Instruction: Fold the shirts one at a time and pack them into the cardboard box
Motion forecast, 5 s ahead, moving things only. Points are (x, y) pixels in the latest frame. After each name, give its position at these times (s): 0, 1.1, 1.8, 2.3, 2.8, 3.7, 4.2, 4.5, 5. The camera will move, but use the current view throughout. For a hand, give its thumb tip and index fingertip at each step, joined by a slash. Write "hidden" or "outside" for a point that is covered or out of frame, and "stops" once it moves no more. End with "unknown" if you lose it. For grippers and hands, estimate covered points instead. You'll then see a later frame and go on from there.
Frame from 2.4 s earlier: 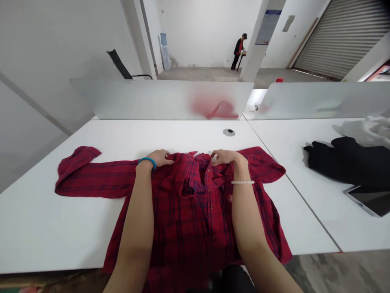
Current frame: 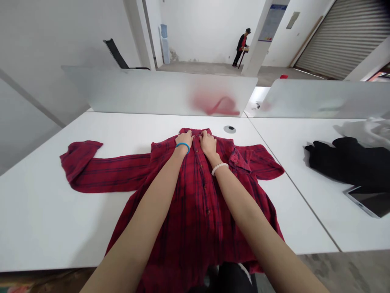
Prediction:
red plaid shirt: (195, 191) (195, 189) (194, 194) (196, 189) (188, 188) (189, 187) (191, 179) (191, 182) (192, 185)
left hand: (193, 136)/(191, 135) (193, 133)/(192, 138) (200, 144)/(198, 149) (211, 197)/(209, 195) (205, 287)/(201, 254) outside/(211, 291) unknown

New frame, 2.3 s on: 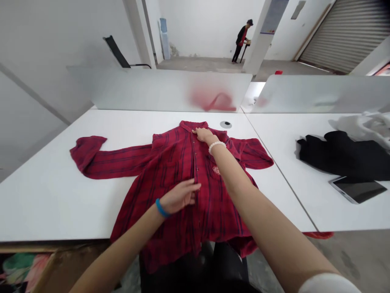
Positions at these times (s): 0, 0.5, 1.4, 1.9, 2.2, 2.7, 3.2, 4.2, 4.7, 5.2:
left hand: (203, 185)/(202, 183) (195, 254)/(195, 232) (194, 265)/(202, 260) unknown

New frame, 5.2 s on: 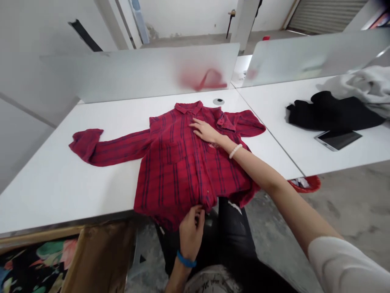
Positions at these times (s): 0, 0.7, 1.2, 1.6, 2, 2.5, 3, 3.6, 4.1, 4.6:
red plaid shirt: (189, 151) (194, 151) (196, 153) (196, 152) (196, 153) (196, 155) (198, 154) (198, 152) (194, 145) (191, 146)
left hand: (201, 212)/(203, 209) (202, 200)/(206, 200) (205, 203)/(204, 205) (206, 208)/(206, 207) (208, 207)/(204, 209) (212, 209)/(210, 205) (167, 165)/(167, 159) (102, 168)/(93, 164) (85, 153)/(71, 157) (83, 149)/(64, 153)
right hand: (195, 131)/(189, 128) (206, 210)/(207, 207) (207, 226)/(208, 230) (208, 232)/(206, 233) (215, 230)/(209, 229) (215, 228)/(212, 229) (225, 194)/(220, 194) (181, 119)/(183, 114) (181, 108)/(185, 104) (193, 100)/(191, 98)

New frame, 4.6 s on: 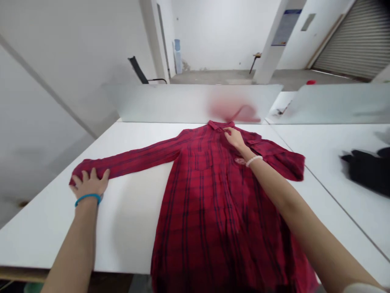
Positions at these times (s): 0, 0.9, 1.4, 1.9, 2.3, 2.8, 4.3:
red plaid shirt: (219, 183) (215, 175) (217, 177) (229, 183) (233, 193) (237, 196) (233, 189)
left hand: (112, 168)/(95, 168) outside/(238, 248) (222, 285)/(214, 242) (164, 272)/(157, 266) (133, 284)/(139, 282) (154, 286)/(158, 263) (160, 280)/(156, 263)
right hand: (228, 132)/(225, 129) outside outside outside outside outside outside

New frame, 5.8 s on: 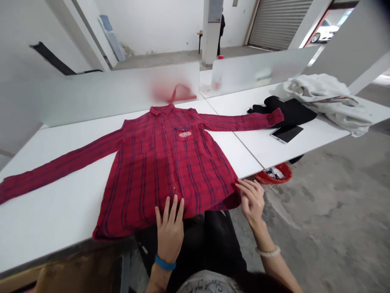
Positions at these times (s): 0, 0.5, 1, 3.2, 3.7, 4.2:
left hand: (179, 218)/(185, 200) (197, 216)/(196, 206) (156, 173)/(164, 165) (161, 136)/(158, 141) (165, 139)/(161, 141) (165, 138)/(163, 142)

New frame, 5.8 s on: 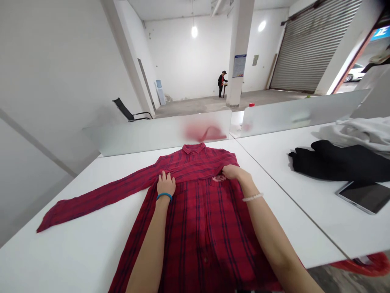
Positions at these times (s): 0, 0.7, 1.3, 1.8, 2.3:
left hand: (172, 178)/(170, 173) (96, 206)/(95, 199) unknown
right hand: (218, 167)/(218, 168) (180, 194)/(178, 184) (180, 194)/(178, 185) (180, 193)/(178, 184) (211, 159)/(201, 159)

